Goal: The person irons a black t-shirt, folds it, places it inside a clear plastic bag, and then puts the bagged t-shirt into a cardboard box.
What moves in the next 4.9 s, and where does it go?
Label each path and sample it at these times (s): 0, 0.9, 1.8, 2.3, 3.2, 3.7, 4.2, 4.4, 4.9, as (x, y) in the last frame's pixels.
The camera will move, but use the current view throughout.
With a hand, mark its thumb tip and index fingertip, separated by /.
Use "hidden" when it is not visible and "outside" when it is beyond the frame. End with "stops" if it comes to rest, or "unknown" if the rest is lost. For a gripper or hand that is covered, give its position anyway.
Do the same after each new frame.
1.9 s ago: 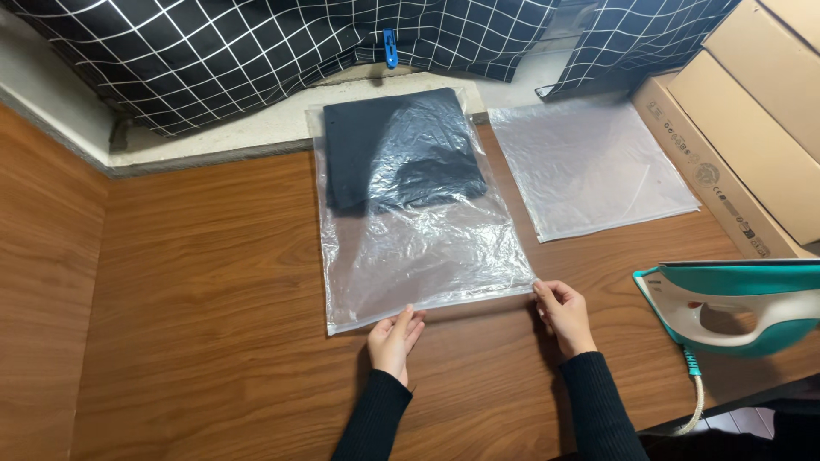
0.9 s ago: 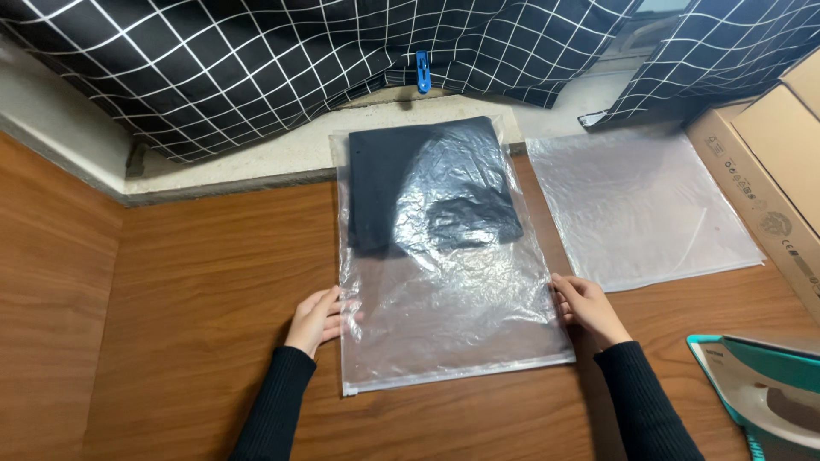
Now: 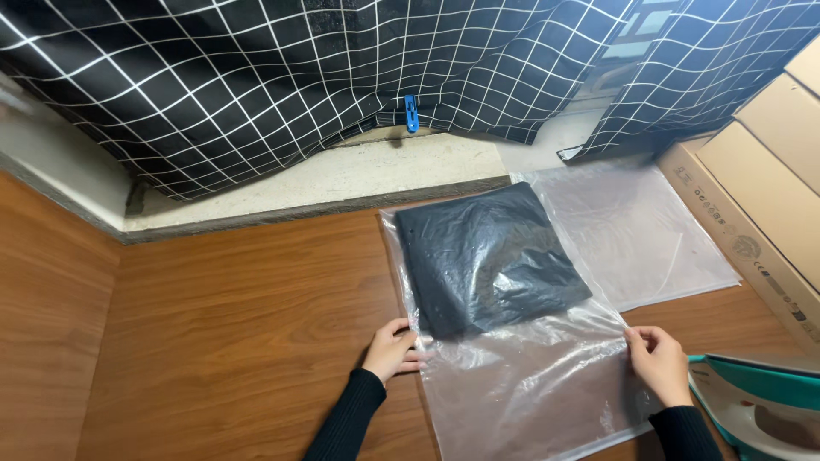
black t-shirt in clear plastic bag: (502, 307) (494, 337) (494, 337) hidden hidden hidden hidden hidden hidden
left hand: (415, 332)/(418, 324) (177, 456)/outside outside unknown
right hand: (631, 332)/(629, 338) (588, 388)/(574, 430) outside outside outside outside outside outside outside

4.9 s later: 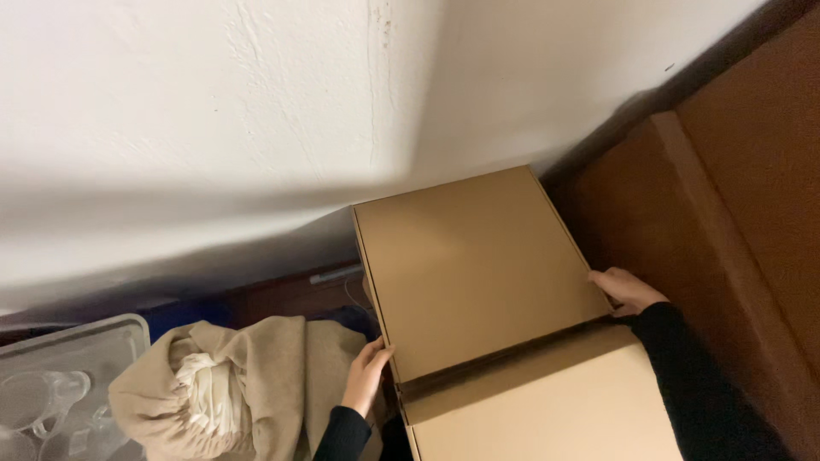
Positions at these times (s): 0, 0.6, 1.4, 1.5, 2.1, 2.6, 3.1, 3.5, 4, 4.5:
cardboard box with creased lid: (471, 271) (483, 275) (589, 369) (610, 389) outside outside outside outside outside outside
plain cardboard box: (538, 410) (538, 410) (538, 410) (538, 410) (538, 410) (538, 410) outside outside outside outside
left hand: (390, 345)/(385, 337) (397, 325)/(382, 315) outside/(407, 448) outside outside outside outside outside outside outside
right hand: (584, 276)/(583, 288) (624, 258)/(622, 250) outside/(791, 326) outside outside outside outside outside outside outside

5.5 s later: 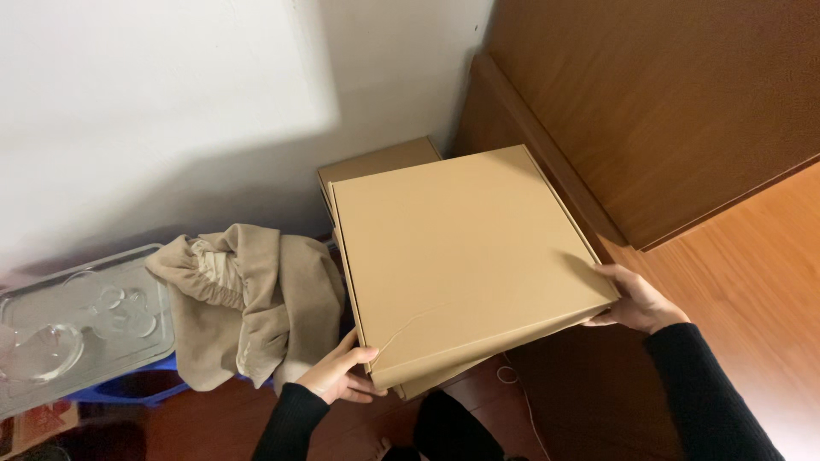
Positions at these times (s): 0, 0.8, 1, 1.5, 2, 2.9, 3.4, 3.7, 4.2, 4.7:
left hand: (376, 351)/(378, 325) (362, 351)/(399, 377) (344, 335)/(391, 348) (307, 291)/(357, 283) (317, 301)/(351, 334) (378, 391)/(382, 395) (377, 395)/(367, 377) (378, 395)/(379, 380) (388, 407)/(348, 342) (358, 355)/(354, 335)
right hand: (595, 270)/(589, 274) (603, 309)/(594, 312) (635, 275)/(624, 300) (744, 220)/(686, 233) (740, 229)/(634, 236) (604, 327)/(593, 333) (605, 321)/(593, 330) (604, 321)/(591, 326) (631, 315)/(606, 315) (603, 255)/(576, 258)

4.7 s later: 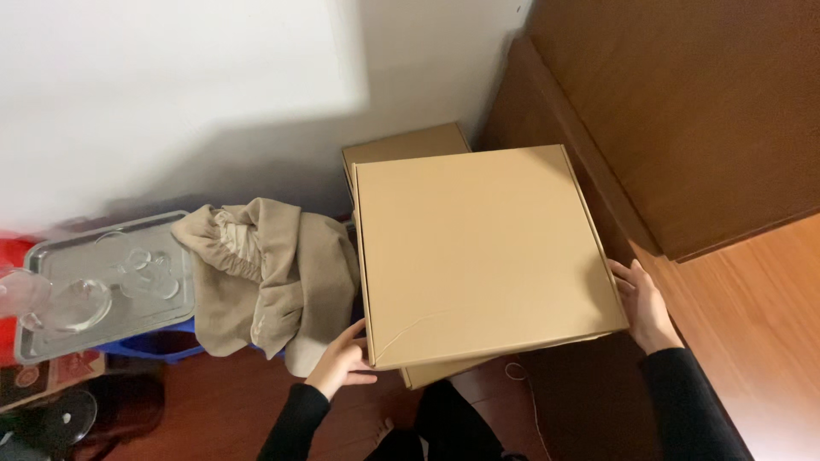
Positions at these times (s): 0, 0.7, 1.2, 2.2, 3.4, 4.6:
cardboard box with creased lid: (477, 254) (489, 261) (421, 150) stops
plain cardboard box: (404, 145) (404, 145) (404, 145) (365, 160) (377, 123) (450, 110)
left hand: (369, 341)/(367, 320) (412, 356)/(399, 347) (324, 242)/(327, 240) (339, 239)/(330, 239) (342, 205)/(336, 194) (351, 122)/(374, 143)
right hand: (635, 263)/(604, 263) (596, 236)/(588, 235) (547, 147)/(538, 144) (412, 119)/(418, 124) (437, 100)/(442, 100) (617, 89)/(622, 108)

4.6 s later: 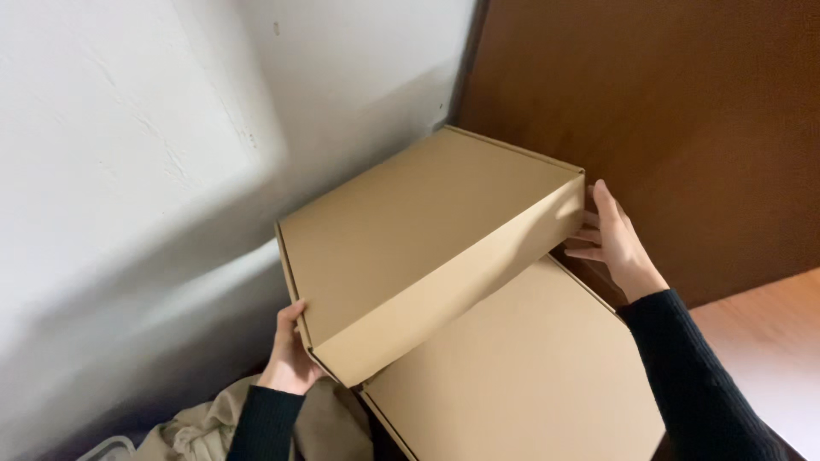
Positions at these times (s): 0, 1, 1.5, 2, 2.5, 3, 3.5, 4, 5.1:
plain cardboard box: (423, 250) (564, 352) (678, 339) (694, 243) (704, 212) (700, 217) (700, 216) (691, 221) (747, 199)
left hand: (302, 303)/(334, 307) (429, 362)/(443, 369) (567, 333)/(554, 321) (601, 217)/(582, 218) (619, 190)/(600, 196) (620, 197)/(601, 205) (629, 197)/(596, 217) (600, 205)/(580, 211) (679, 84)/(655, 98)
right hand: (600, 182)/(588, 187) outside/(717, 437) outside outside/(799, 342) outside/(806, 289) outside/(795, 293) (816, 289)/(780, 308) (810, 303)/(770, 300) outside

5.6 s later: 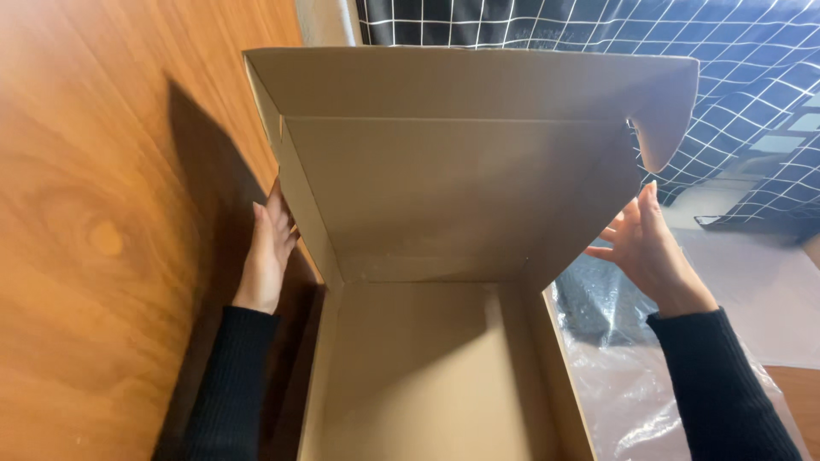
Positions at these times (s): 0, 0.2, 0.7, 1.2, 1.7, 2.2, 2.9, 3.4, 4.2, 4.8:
black t-shirt in clear plastic bag: (618, 336) (618, 336) (618, 336) (618, 336) (618, 336) (651, 332) (673, 308) (722, 284) outside outside
plain cardboard box: (436, 295) (430, 285) (431, 276) (411, 285) stops
left hand: (255, 205)/(283, 172) (299, 204)/(311, 184) (320, 216)/(325, 205) (419, 229)/(423, 212) (612, 305)/(609, 300) (566, 341)/(543, 331) (583, 309)/(589, 314) (606, 267)/(612, 273) outside outside
right hand: (651, 186)/(592, 172) (610, 172)/(572, 158) (555, 175)/(530, 172) (628, 243)/(613, 249) (774, 329)/(763, 348) (750, 349)/(745, 354) (781, 335)/(770, 342) outside outside outside

